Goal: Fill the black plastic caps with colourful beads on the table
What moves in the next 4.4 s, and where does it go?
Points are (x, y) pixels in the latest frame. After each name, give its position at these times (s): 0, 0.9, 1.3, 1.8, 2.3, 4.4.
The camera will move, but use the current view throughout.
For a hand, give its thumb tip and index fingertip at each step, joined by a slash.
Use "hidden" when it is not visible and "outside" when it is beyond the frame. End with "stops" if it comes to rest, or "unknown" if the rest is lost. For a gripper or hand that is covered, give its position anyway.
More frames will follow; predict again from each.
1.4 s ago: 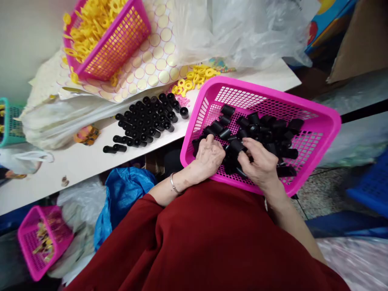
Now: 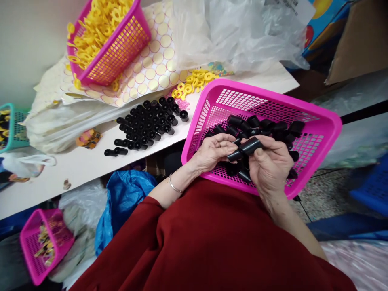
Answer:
large pink basket of black caps: (261, 137) (263, 141) (254, 136) (253, 136) (256, 137) (245, 132)
black plastic cap: (250, 145) (168, 135) (181, 127) hidden hidden hidden
left hand: (241, 147)/(236, 141) (178, 135)/(169, 129) (185, 130)/(185, 124) (188, 122)/(186, 123) (198, 133)/(196, 124) (218, 140)/(219, 133)
right hand: (255, 149)/(263, 144) (278, 173)/(277, 164) (277, 166)/(274, 168) (277, 166)/(276, 169) (259, 154)/(263, 158) (276, 196)/(280, 198)

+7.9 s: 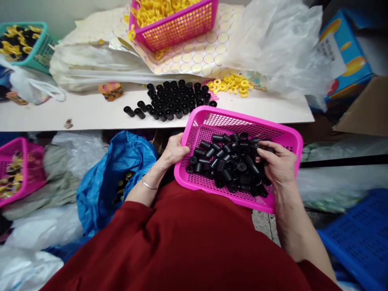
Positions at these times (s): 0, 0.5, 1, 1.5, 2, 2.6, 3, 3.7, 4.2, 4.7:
large pink basket of black caps: (238, 158) (245, 150) (262, 131) stops
black plastic cap: (257, 150) (251, 153) (251, 161) (266, 160) (259, 159) (260, 158) (259, 157) (261, 158) (256, 157) (247, 152)
narrow black plastic cap: hidden hidden (237, 152) (245, 152) (242, 154) (242, 154) (242, 152) (246, 153) (244, 152) hidden
left hand: (188, 149)/(193, 140) (193, 138)/(196, 123) (248, 156)/(242, 150) (254, 164)/(248, 152) (251, 162)/(244, 159) (251, 164)/(250, 156) (251, 162)/(249, 155) (253, 138)/(240, 155) (257, 143)/(238, 156) (252, 154)/(255, 151)
right hand: (254, 149)/(258, 143) (253, 151)/(254, 146) (236, 162)/(252, 139) (251, 165)/(263, 150) (247, 164)/(251, 154) (248, 162)/(252, 152) (247, 161)/(250, 151) (246, 161)/(251, 152) (243, 161)/(246, 151) (231, 164)/(254, 141)

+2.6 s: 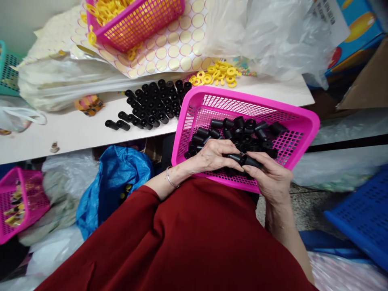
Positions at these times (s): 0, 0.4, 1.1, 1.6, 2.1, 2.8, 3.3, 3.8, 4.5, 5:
black plastic cap: (253, 162) (252, 162) (253, 163) (248, 163) (239, 158) (163, 125) (167, 122) stops
black plastic cap: hidden hidden hidden hidden hidden hidden (223, 135) (233, 145) (235, 147) (235, 148)
left hand: (245, 170)/(243, 159) (244, 168)/(243, 158) (243, 141)/(234, 158) (247, 146)/(231, 160) (245, 157)/(249, 151) (168, 128)/(162, 120) (170, 124)/(161, 118) (199, 139)/(208, 128) (223, 148)/(222, 141) (223, 151)/(220, 149)
right hand: (242, 165)/(245, 154) (241, 165)/(242, 154) (240, 165)/(244, 154) (236, 165)/(238, 155) (225, 170)/(245, 143) (212, 136)/(212, 135) (219, 138)/(219, 132) (226, 148)/(230, 139) (226, 148)/(226, 141) (226, 151)/(224, 144)

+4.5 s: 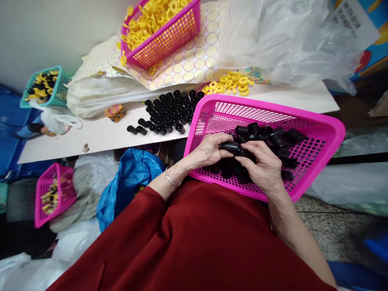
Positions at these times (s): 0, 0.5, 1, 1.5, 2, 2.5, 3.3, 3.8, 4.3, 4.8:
black plastic cap: (247, 153) (246, 154) (236, 156) (169, 131) (174, 131) stops
narrow black plastic cap: (230, 147) (230, 150) (227, 158) hidden hidden hidden hidden hidden hidden hidden
black plastic cap: hidden hidden hidden hidden (240, 137) (260, 145) (263, 153) (282, 159) (276, 161) (253, 154)
narrow black plastic cap: hidden hidden hidden hidden hidden hidden hidden (249, 142) (253, 149) (242, 155)
left hand: (234, 154)/(234, 147) (233, 157)/(231, 155) (232, 164)/(234, 156) (175, 133)/(169, 130) (174, 135)/(169, 131) (220, 149)/(222, 144) (232, 148)/(235, 146) (253, 143)/(251, 136) (258, 148)/(254, 143) (262, 164)/(260, 154)
right hand: (237, 154)/(237, 147) (237, 157)/(235, 150) (236, 158)/(241, 145) (232, 144)/(225, 139) (241, 143)/(244, 132) (262, 148)/(260, 140) (252, 156)/(265, 148) (258, 162)/(271, 153) (258, 164)/(269, 154) (243, 164)/(258, 152)

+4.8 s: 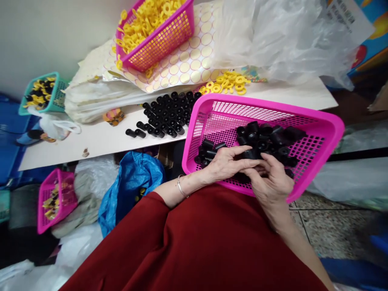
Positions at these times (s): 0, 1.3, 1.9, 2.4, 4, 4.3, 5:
black plastic cap: (252, 155) (149, 137) stops
black plastic cap: hidden (242, 156) (244, 165) (241, 161) (135, 146) (136, 145) (140, 139)
narrow black plastic cap: hidden hidden (217, 161) (226, 165) hidden hidden hidden
black plastic cap: hidden hidden hidden hidden hidden (229, 173) (239, 175)
left hand: (261, 164)/(259, 154) (205, 161)/(210, 160) (225, 167)/(218, 154) (237, 175)/(234, 166) (142, 144)/(134, 142) unknown
right hand: (243, 164)/(257, 152) (237, 161)/(242, 151) (245, 167)/(246, 155) (240, 164)/(244, 153) (237, 164)/(237, 165) (227, 174)/(221, 169) (230, 176)/(229, 168)

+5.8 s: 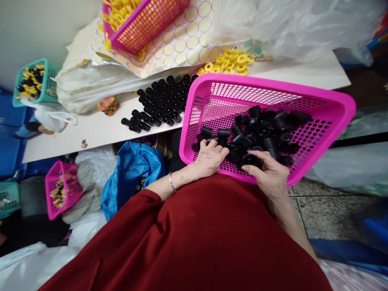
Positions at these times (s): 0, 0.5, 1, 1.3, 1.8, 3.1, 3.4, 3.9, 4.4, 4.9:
black plastic cap: (252, 161) (252, 162) (243, 160) (243, 158) (145, 137) hidden hidden hidden hidden hidden
left hand: (219, 155)/(224, 155) (229, 162)/(232, 153) (239, 165)/(244, 157) (244, 168)/(248, 160) (147, 132)/(139, 130) (128, 101)/(121, 106) (122, 101)/(121, 101) (214, 132)/(214, 133) (225, 137)/(226, 132) (219, 137)/(224, 133)
right hand: (240, 164)/(245, 152) (236, 164)/(241, 153) (233, 165)/(234, 148) (246, 168)/(247, 136) (254, 148)/(258, 143) (237, 156)/(237, 154) (261, 153)/(261, 152) (228, 158)/(223, 153) (258, 163)/(269, 153) (265, 165)/(276, 156)

